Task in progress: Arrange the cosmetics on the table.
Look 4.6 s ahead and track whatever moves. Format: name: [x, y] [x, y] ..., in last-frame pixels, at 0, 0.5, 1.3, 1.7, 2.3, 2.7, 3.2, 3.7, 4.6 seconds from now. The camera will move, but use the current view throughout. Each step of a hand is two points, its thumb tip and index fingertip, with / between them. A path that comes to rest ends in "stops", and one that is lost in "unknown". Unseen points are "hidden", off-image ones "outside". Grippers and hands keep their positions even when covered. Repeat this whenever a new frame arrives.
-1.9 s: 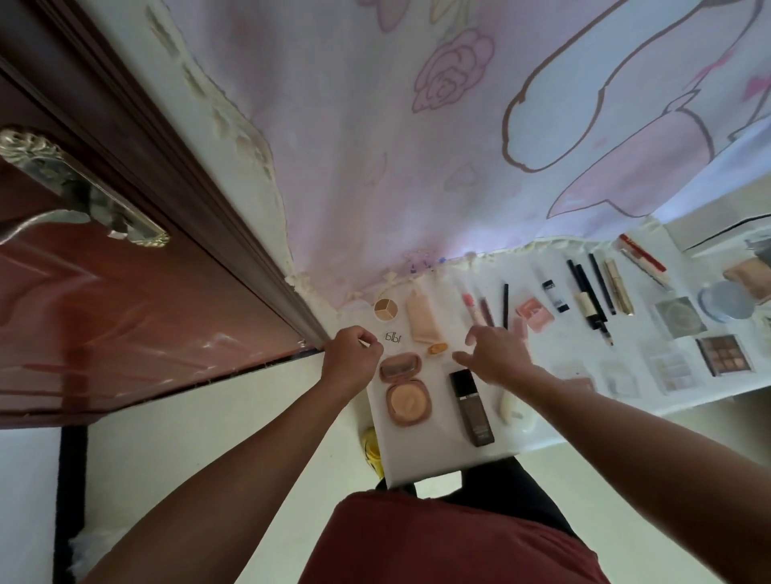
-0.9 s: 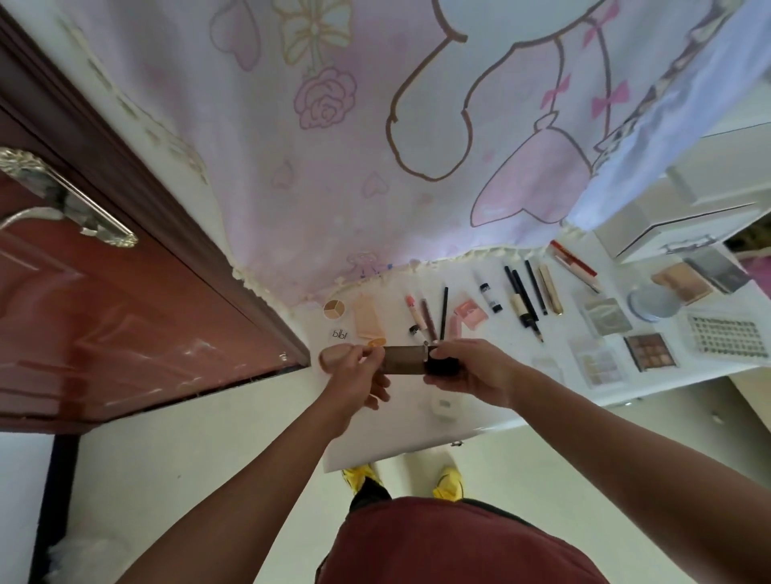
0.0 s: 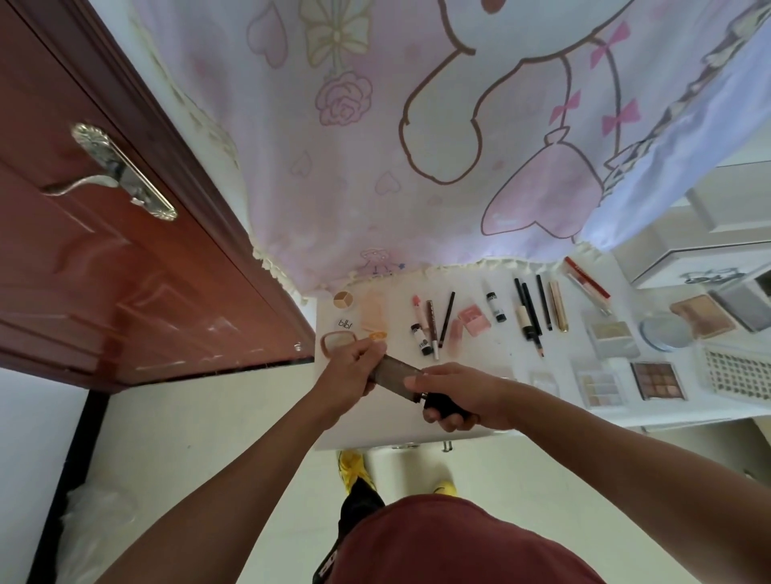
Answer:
brown glass foundation bottle: [395, 376] [391, 379] [363, 410] stops
black square cap: [443, 405] [460, 372] [443, 396] [396, 370] [382, 386] stops
cream-white squat bottle: [435, 402] [435, 402] [435, 402] [435, 402] [435, 402] [431, 400] [405, 354] stops
white and silver angular cap: hidden hidden hidden hidden hidden [441, 371] [432, 350] stops
left hand: [385, 342]/[383, 364] [376, 365]/[382, 370] [355, 431]/[351, 410] [343, 432]/[349, 409] [332, 414]/[336, 399] [365, 391]/[370, 377] [384, 334]/[391, 347] [392, 314]/[393, 345] [395, 316]/[393, 347]
right hand: [406, 379]/[414, 395] [429, 379]/[427, 378] [434, 401]/[437, 384] [390, 381]/[395, 362] [407, 359]/[425, 347] [420, 380]/[451, 373] [431, 344]/[426, 353] [434, 354]/[432, 357] [433, 368]/[435, 352]

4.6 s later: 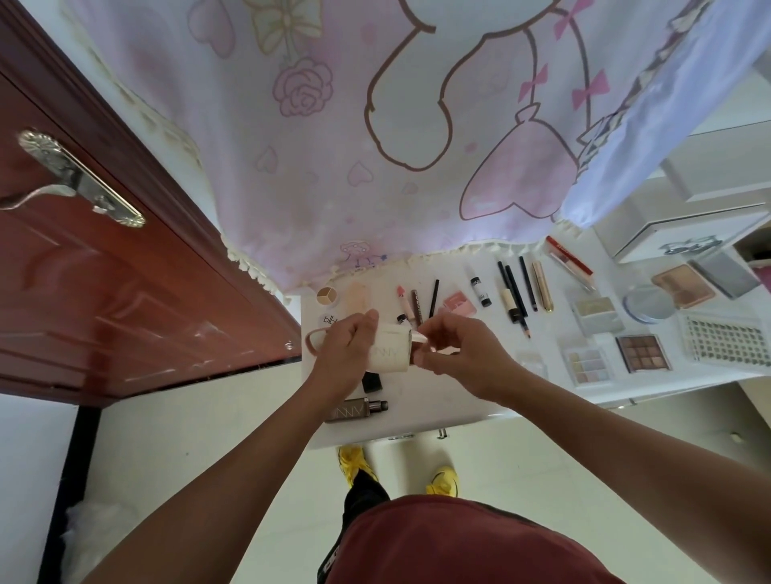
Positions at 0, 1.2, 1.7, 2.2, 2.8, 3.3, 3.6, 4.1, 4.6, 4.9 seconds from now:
cream-white squat bottle: [389, 348] [387, 353] [388, 353] [391, 348] [409, 380] [422, 382] stops
white and silver angular cap: [418, 344] [419, 354] [421, 354] [434, 341] [483, 366] [492, 396] [461, 384] [447, 373] [439, 367] [439, 367]
left hand: [374, 309]/[373, 341] [371, 317]/[371, 349] [371, 319]/[373, 349] [380, 310]/[374, 346] [418, 390]/[410, 390] [429, 390]/[415, 393] [414, 400]/[405, 392] [375, 401]/[371, 394] [381, 344]/[375, 340] [356, 329]/[354, 327]
right hand: [416, 359]/[416, 343] [417, 359]/[411, 337] [422, 347]/[411, 347] [431, 365]/[424, 336] [478, 385]/[474, 369] [487, 411]/[490, 395] [455, 389]/[459, 374] [450, 377]/[446, 362] [443, 344]/[443, 335] [408, 330]/[419, 328]

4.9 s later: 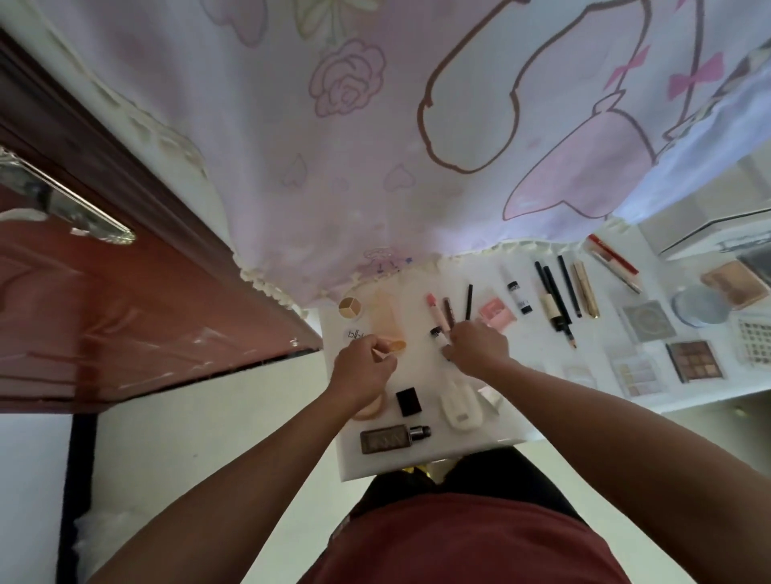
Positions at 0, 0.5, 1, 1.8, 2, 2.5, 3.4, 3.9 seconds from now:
small white tube with black end: [442, 342] [430, 324] [448, 263] [448, 255] [445, 256] [447, 261] [441, 267] [443, 298]
small black and silver cap: [436, 332] [417, 317] [467, 263] [470, 256] [472, 257] [472, 262] [470, 269] [480, 267]
left hand: [394, 357]/[392, 354] [396, 316]/[392, 314] [432, 258]/[437, 258] [430, 243]/[439, 239] [429, 246]/[436, 243] [429, 252]/[439, 245] [425, 257]/[431, 250] [448, 309]/[439, 301]
right hand: [445, 347]/[454, 343] [433, 332]/[442, 326] [473, 269]/[466, 265] [475, 252]/[466, 250] [472, 265]/[469, 256] [470, 262]/[467, 258] [471, 261]/[461, 270] [474, 279]/[466, 263]

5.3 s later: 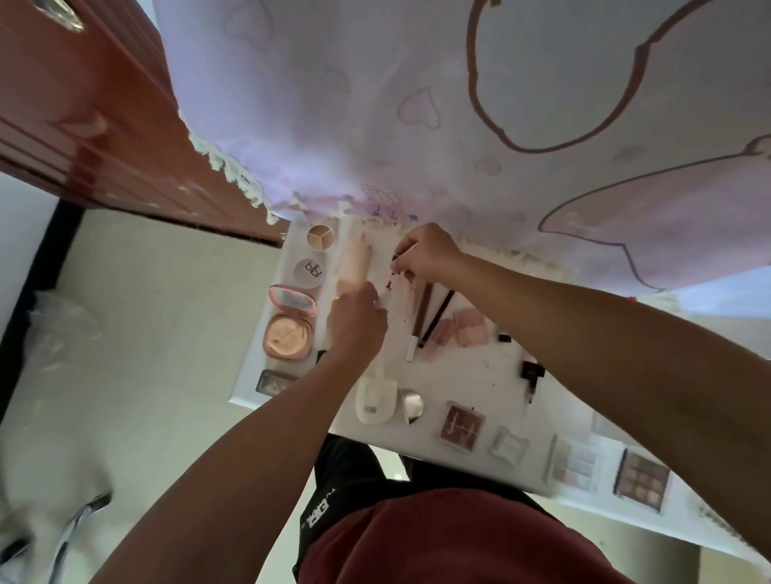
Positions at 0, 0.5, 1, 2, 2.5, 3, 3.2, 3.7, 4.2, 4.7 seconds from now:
slim pink lipstick pen: [407, 299] [407, 299] [407, 299] [410, 329] [411, 316] [407, 296] [410, 304] [401, 316] [387, 337] [370, 349]
small pink cap: [407, 281] [407, 281] [401, 291] [382, 324] [379, 305] [377, 285] [383, 291] [372, 300] [367, 317] [353, 325]
left hand: [379, 308]/[374, 299] [381, 301]/[373, 294] [374, 314]/[368, 307] [367, 313]/[379, 317] [361, 291]/[373, 298] [360, 266]/[366, 284] [367, 267]/[373, 288] [355, 273]/[361, 295] [356, 296]/[366, 313] [352, 310]/[359, 338]
right hand: [395, 272]/[399, 264] [397, 261]/[403, 255] [414, 271]/[419, 268] [435, 327]/[428, 329] [427, 314]/[421, 313] [414, 293]/[405, 304] [415, 304]/[405, 309] [405, 311]/[397, 322] [393, 328]/[388, 325] [365, 341]/[381, 320]

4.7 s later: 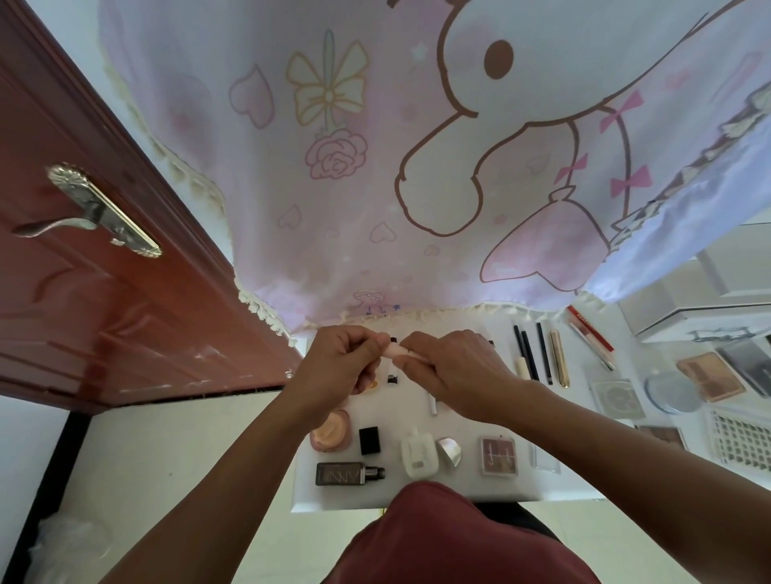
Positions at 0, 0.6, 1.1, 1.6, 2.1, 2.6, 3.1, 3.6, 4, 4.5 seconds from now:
slim pink lipstick pen: [404, 353] [403, 349] [417, 344] [452, 343] [441, 388] [408, 400] [414, 407] stops
small pink cap: [388, 348] [388, 343] [387, 339] [375, 349] [394, 398] [391, 399] stops
slim brown lip gloss tube: [429, 376] [429, 376] [429, 376] [429, 376] [429, 376] [429, 376] [429, 376] [431, 374] [437, 340] [429, 345]
lip gloss wand with white handle: [432, 405] [432, 405] [432, 405] [432, 405] [432, 405] [432, 405] [432, 405] [436, 401] [409, 352] [406, 332]
left hand: [385, 337]/[394, 351] [384, 330]/[392, 345] [378, 325]/[385, 334] [375, 350]/[367, 349] [396, 393]/[385, 401] [390, 388]/[382, 400] [383, 390]/[376, 392] [384, 399]/[378, 401] [397, 358]/[392, 356] [399, 318]/[406, 328]
right hand: [398, 355]/[403, 348] [397, 352]/[407, 353] [406, 349]/[412, 352] [452, 350]/[447, 342] [438, 393]/[443, 393] [400, 405]/[409, 411] [433, 366]/[437, 367] [425, 360]/[436, 358] [447, 327]/[443, 334] [440, 334]/[433, 367]

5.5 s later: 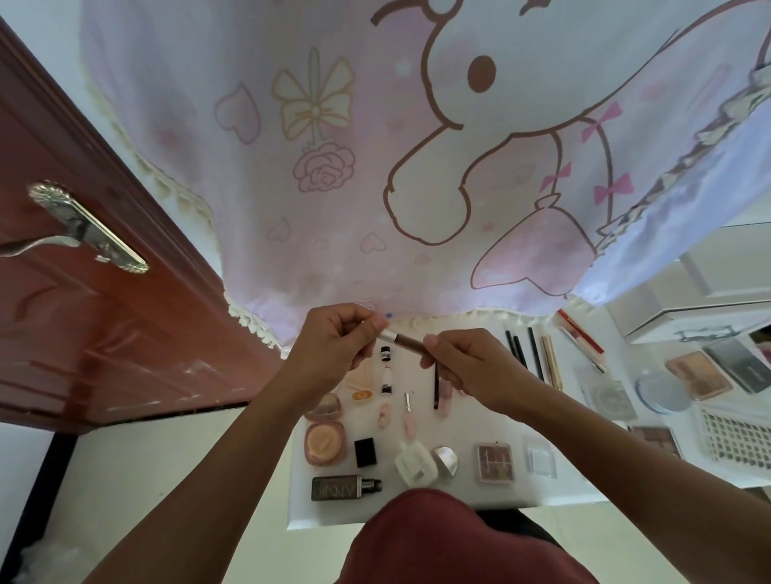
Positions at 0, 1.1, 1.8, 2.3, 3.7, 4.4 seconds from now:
slim brown lip gloss tube: [412, 344] [406, 352] [413, 355] [431, 366] [418, 391] [415, 391]
lip gloss wand with white handle: [387, 335] [382, 342] [377, 341] [385, 341] [411, 342] [410, 344]
left hand: [379, 319]/[386, 329] [376, 326]/[380, 338] [370, 324]/[373, 335] [379, 324]/[379, 334] [401, 334]/[407, 331] [379, 373]/[383, 369]
right hand: [425, 337]/[422, 367] [417, 346]/[410, 371] [420, 368]/[423, 367] [438, 381]/[440, 379] [415, 381]/[426, 386] [440, 342]/[447, 351]

